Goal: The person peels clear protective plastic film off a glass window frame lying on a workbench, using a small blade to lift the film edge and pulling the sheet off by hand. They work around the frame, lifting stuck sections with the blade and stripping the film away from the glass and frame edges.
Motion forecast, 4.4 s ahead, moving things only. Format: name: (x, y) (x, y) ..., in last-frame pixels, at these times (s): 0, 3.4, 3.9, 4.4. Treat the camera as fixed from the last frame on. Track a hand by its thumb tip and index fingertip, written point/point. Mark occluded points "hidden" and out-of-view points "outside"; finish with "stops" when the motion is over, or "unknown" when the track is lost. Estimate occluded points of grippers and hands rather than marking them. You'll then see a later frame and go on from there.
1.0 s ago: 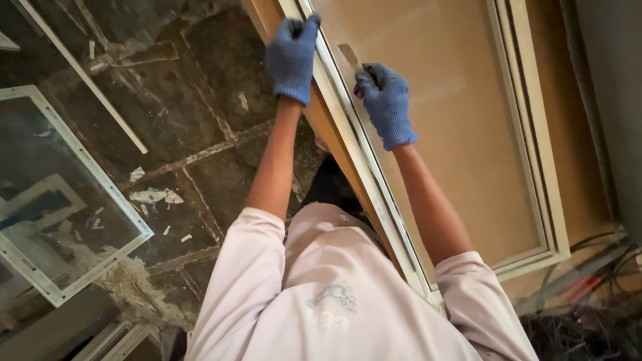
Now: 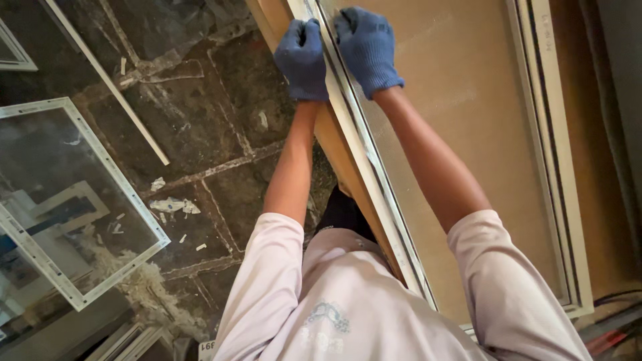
small metal blade: (338, 22) (422, 267) (437, 316) (443, 341)
clear plastic film strip: (367, 148) (425, 318) (431, 335) (437, 352)
left hand: (309, 16)/(309, 31) (403, 239)/(394, 241) unknown
right hand: (335, 13)/(341, 13) (429, 275)/(428, 268) (442, 324)/(442, 318) (449, 350)/(448, 342)

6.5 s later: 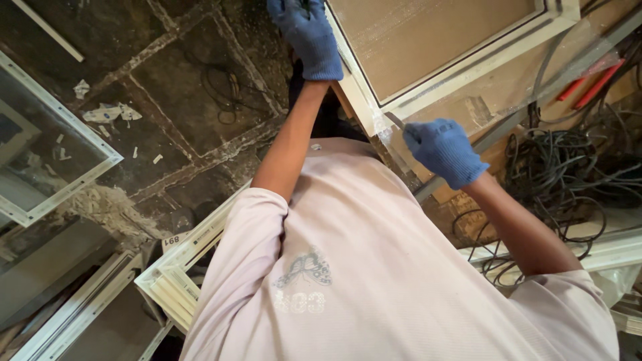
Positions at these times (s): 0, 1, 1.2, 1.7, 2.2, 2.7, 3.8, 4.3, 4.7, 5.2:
small metal blade: (398, 122) (343, 9) (345, 5) (344, 6) (341, 7) (340, 9) (355, 46) (395, 75) (392, 68) (395, 50)
clear plastic film strip: (369, 105) (342, 55) (344, 54) (344, 52) (348, 56) (345, 57) (340, 53) (333, 60) (329, 43) (324, 41)
left hand: outside (320, 10)/(310, 24) (322, 10)/(314, 19) (324, 7)/(317, 19) (317, 2)/(314, 9) (314, 3)/(311, 8) (298, 1)/(299, 11) (294, 2)/(295, 11) outside outside
right hand: (404, 132)/(406, 133) (353, 22)/(354, 20) (355, 17)/(357, 16) (354, 17)/(356, 16) (351, 18)/(353, 16) (348, 22)/(352, 25) (364, 58)/(369, 61) (399, 87)/(399, 82) (397, 82)/(396, 76) (394, 66)/(390, 71)

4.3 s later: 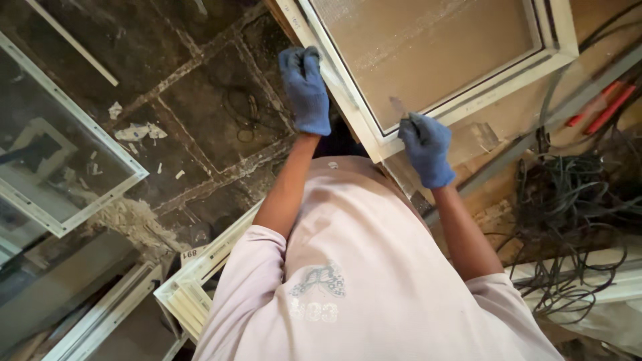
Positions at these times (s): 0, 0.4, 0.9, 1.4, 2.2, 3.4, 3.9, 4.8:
small metal blade: (401, 110) (398, 104) (401, 89) (313, 6) outside outside outside outside
clear plastic film strip: (344, 95) (340, 81) (334, 80) (322, 60) (322, 49) (312, 27) (308, 19) (303, 18)
left hand: (308, 49)/(310, 56) outside/(299, 7) (300, 5)/(287, 24) (292, 1)/(279, 19) outside outside outside outside
right hand: (405, 121)/(405, 116) (403, 116)/(402, 111) (400, 103)/(396, 107) (322, 20)/(326, 16) (319, 9)/(324, 6) outside (317, 9)/(321, 11) (327, 14)/(330, 13)

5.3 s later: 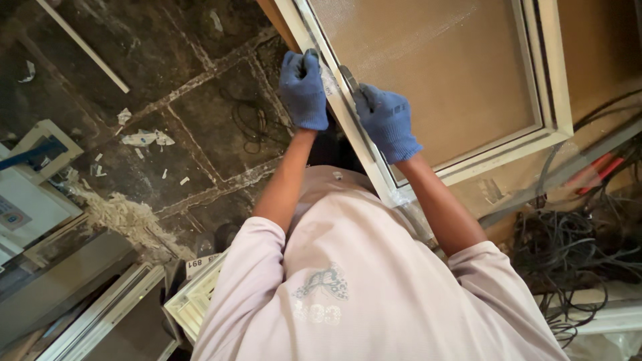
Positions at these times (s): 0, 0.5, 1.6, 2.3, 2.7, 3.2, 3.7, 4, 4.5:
small metal blade: (350, 81) (348, 84) (319, 155) (354, 83) (323, 21) outside outside outside (330, 36)
clear plastic film strip: (339, 100) (339, 100) (336, 100) (331, 91) (334, 89) (325, 76) (322, 66) (326, 71) (328, 90)
left hand: (310, 52)/(310, 70) (307, 52)/(307, 70) (321, 7)/(307, 28) (291, 14)/(296, 28) outside/(277, 2) outside/(261, 1) outside outside outside
right hand: (357, 95)/(358, 92) (352, 98)/(355, 99) (330, 165)/(328, 156) (355, 101)/(353, 106) (331, 34)/(334, 35) outside outside outside (339, 46)/(342, 54)

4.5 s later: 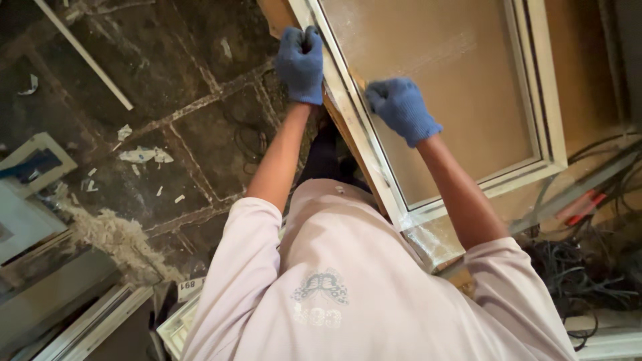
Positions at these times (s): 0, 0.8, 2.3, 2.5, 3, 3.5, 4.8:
small metal blade: (362, 84) (380, 191) (325, 18) (347, 66) (428, 169) (414, 191) (344, 92)
clear plastic film strip: (359, 130) (353, 149) (338, 109) (344, 119) (345, 132) (342, 141) (332, 135)
left hand: (311, 24)/(302, 46) (312, 58)/(297, 45) (297, 7)/outside (298, 10)/outside (308, 62)/(318, 42) (322, 57)/(316, 56) (323, 72)/(324, 65)
right hand: (371, 93)/(371, 99) (389, 204)/(383, 203) (334, 31)/(335, 35) (354, 72)/(357, 76) (430, 180)/(425, 184) (417, 204)/(413, 209) (348, 104)/(350, 103)

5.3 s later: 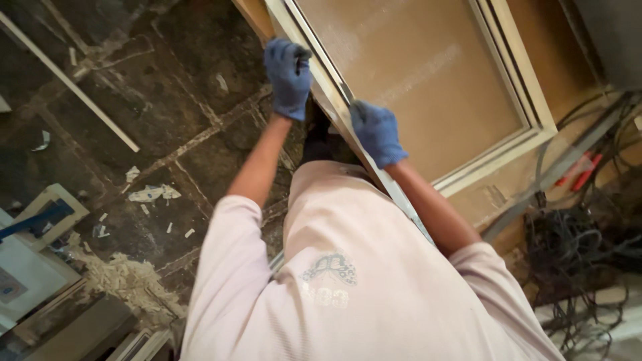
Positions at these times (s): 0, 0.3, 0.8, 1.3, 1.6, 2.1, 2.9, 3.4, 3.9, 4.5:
small metal blade: (348, 95) (350, 115) (341, 122) (338, 111) outside outside outside outside outside outside
clear plastic film strip: (331, 108) (312, 87) (293, 64) (282, 26) (279, 7) outside outside outside outside outside
left hand: (303, 52)/(299, 52) (281, 4)/(255, 10) outside outside outside outside outside outside outside outside
right hand: (353, 109)/(354, 108) (353, 126)/(355, 123) (346, 130)/(347, 127) (337, 118)/(338, 113) (301, 4)/(300, 13) outside outside outside outside outside

